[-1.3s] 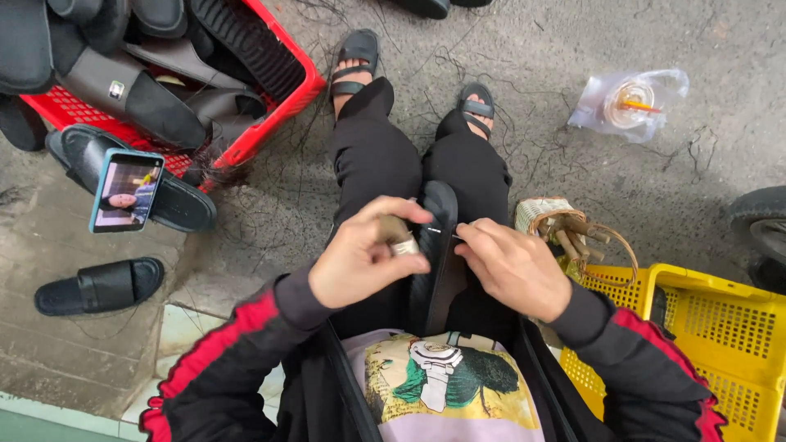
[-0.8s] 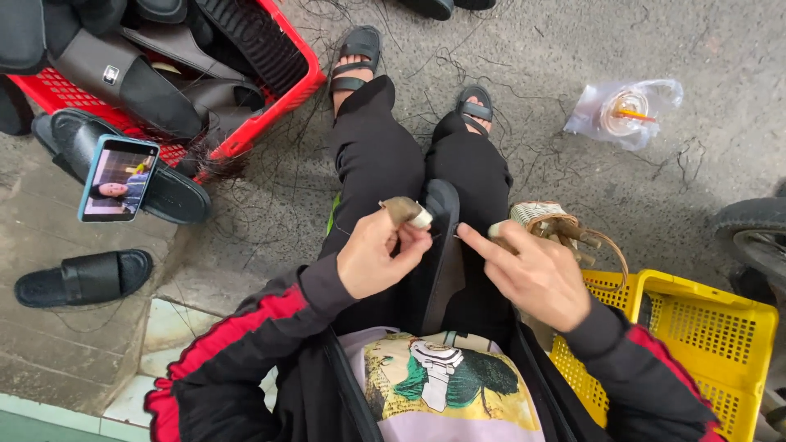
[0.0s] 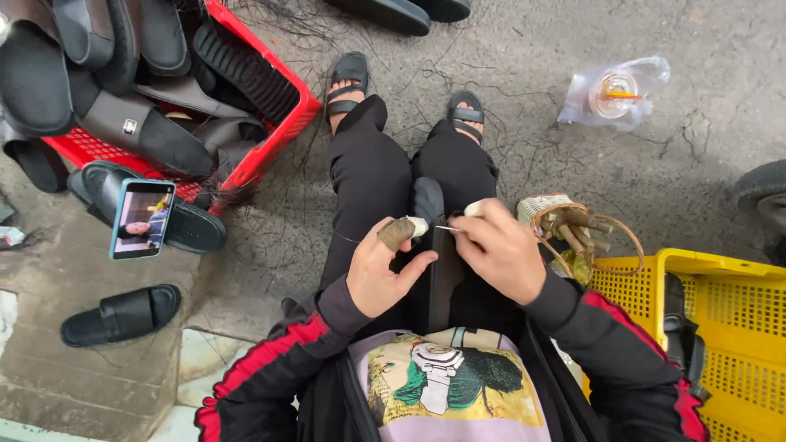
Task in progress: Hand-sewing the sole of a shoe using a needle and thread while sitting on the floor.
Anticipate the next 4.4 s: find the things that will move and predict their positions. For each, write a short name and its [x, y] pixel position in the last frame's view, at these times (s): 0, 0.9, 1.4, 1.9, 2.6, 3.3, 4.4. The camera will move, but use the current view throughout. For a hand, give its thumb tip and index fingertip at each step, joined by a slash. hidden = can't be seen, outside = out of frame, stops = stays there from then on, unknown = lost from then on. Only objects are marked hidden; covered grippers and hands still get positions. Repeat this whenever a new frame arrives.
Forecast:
metal sewing needle: [448, 228] [499, 310] [538, 235] [527, 260] [514, 258] [488, 254] hidden
dark sewing thread: [350, 239] [459, 261] [452, 232] [507, 233] [377, 213] [403, 225] hidden
red-handled thread snips: hidden [572, 269] [548, 268] [534, 267] [481, 232] [476, 238] [561, 223]
left hand: [435, 251]/[417, 231] [427, 242]/[409, 222] [365, 189]/[337, 165] [477, 225]/[465, 220] [459, 222]/[451, 215] [388, 208]/[376, 175] [310, 279]/[292, 252]
right hand: [459, 230]/[454, 225] [501, 284]/[475, 279] [528, 245]/[536, 230] [528, 279]/[533, 269] [461, 235]/[470, 205] [470, 238]/[474, 209] [570, 236]/[572, 208]

